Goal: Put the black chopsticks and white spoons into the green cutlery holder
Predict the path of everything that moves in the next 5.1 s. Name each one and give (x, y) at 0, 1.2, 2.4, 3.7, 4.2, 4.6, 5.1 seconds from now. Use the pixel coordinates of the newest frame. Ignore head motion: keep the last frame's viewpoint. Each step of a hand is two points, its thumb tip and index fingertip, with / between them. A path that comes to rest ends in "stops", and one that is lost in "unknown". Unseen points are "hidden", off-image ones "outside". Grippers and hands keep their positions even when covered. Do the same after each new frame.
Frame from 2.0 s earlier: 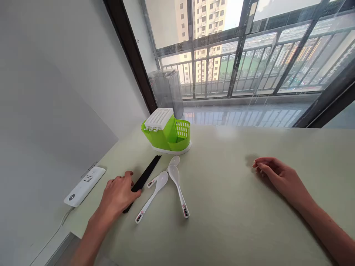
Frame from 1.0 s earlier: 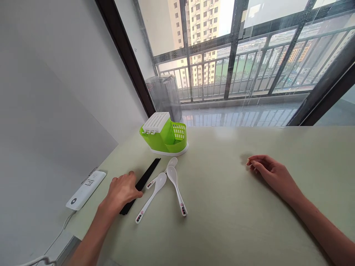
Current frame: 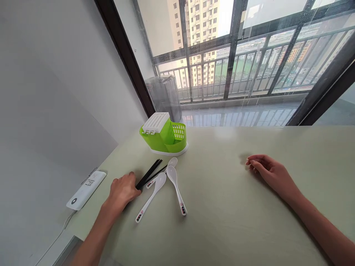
bunch of black chopsticks: (142, 182) (136, 178) (208, 193) (220, 203) stops
left hand: (135, 191)/(135, 187) (132, 186)/(131, 192) (201, 204)/(201, 212) (216, 216)/(211, 206) (183, 188)/(174, 174) (173, 187)/(161, 172) (173, 188)/(159, 168)
right hand: (251, 161)/(249, 161) (251, 161)/(248, 160) (257, 152)/(241, 148) (244, 160)/(240, 160) (253, 161)/(249, 160) (252, 162)/(247, 161) (251, 163)/(247, 162)

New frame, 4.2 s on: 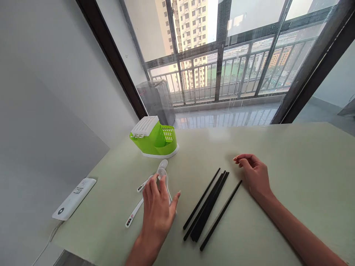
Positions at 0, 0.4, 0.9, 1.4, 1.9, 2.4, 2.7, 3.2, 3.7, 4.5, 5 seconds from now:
bunch of white spoons: (153, 186) (156, 188) (156, 188) (159, 184) (161, 180) (166, 178) (194, 184) (246, 193) (252, 200) (264, 221) (264, 221)
left hand: (175, 191)/(166, 178) (165, 191)/(153, 177) (165, 192)/(151, 173) (175, 184)/(164, 167) (167, 181)/(157, 174) (164, 183)/(164, 186) (192, 187)/(189, 192) (243, 206)/(240, 203) (251, 227)/(248, 205) (253, 224)/(237, 200) (152, 130)/(147, 122)
right hand: (240, 160)/(237, 159) (239, 162)/(235, 160) (238, 162)/(235, 161) (237, 162)/(233, 162) (237, 162)/(233, 162) (236, 162)/(233, 162) (236, 161)/(233, 162) (251, 174)/(239, 166) (243, 172)/(240, 170) (244, 178)/(241, 177) (255, 165)/(252, 169)

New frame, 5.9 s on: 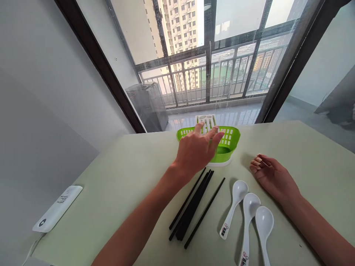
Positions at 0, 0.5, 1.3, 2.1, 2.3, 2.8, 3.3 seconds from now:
green cutlery holder: (209, 143) (217, 144) stops
left hand: (222, 134)/(218, 128) (188, 127)/(196, 128) (174, 147)/(182, 145) (175, 149)/(183, 147) (177, 149)/(183, 148) (181, 151)/(181, 151) (194, 170)/(188, 176)
right hand: (260, 157)/(261, 158) (265, 154)/(264, 157) (252, 155)/(255, 162) (250, 156)/(252, 163) (251, 156)/(255, 162) (253, 155)/(257, 163) (250, 155)/(253, 163)

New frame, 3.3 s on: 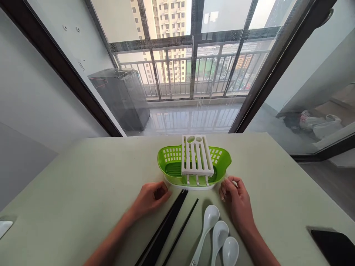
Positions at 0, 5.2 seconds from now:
left hand: (170, 192)/(162, 198) (140, 191)/(150, 182)
right hand: (226, 179)/(227, 184) (164, 138)/(182, 143)

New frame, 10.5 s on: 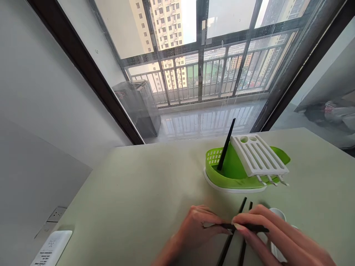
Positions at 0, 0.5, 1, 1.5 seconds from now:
black chopstick: (235, 227) (234, 191) (233, 148) (223, 149)
left hand: (231, 230)/(231, 236) (229, 228)/(218, 200) (198, 190)/(202, 189) (201, 192)/(205, 196)

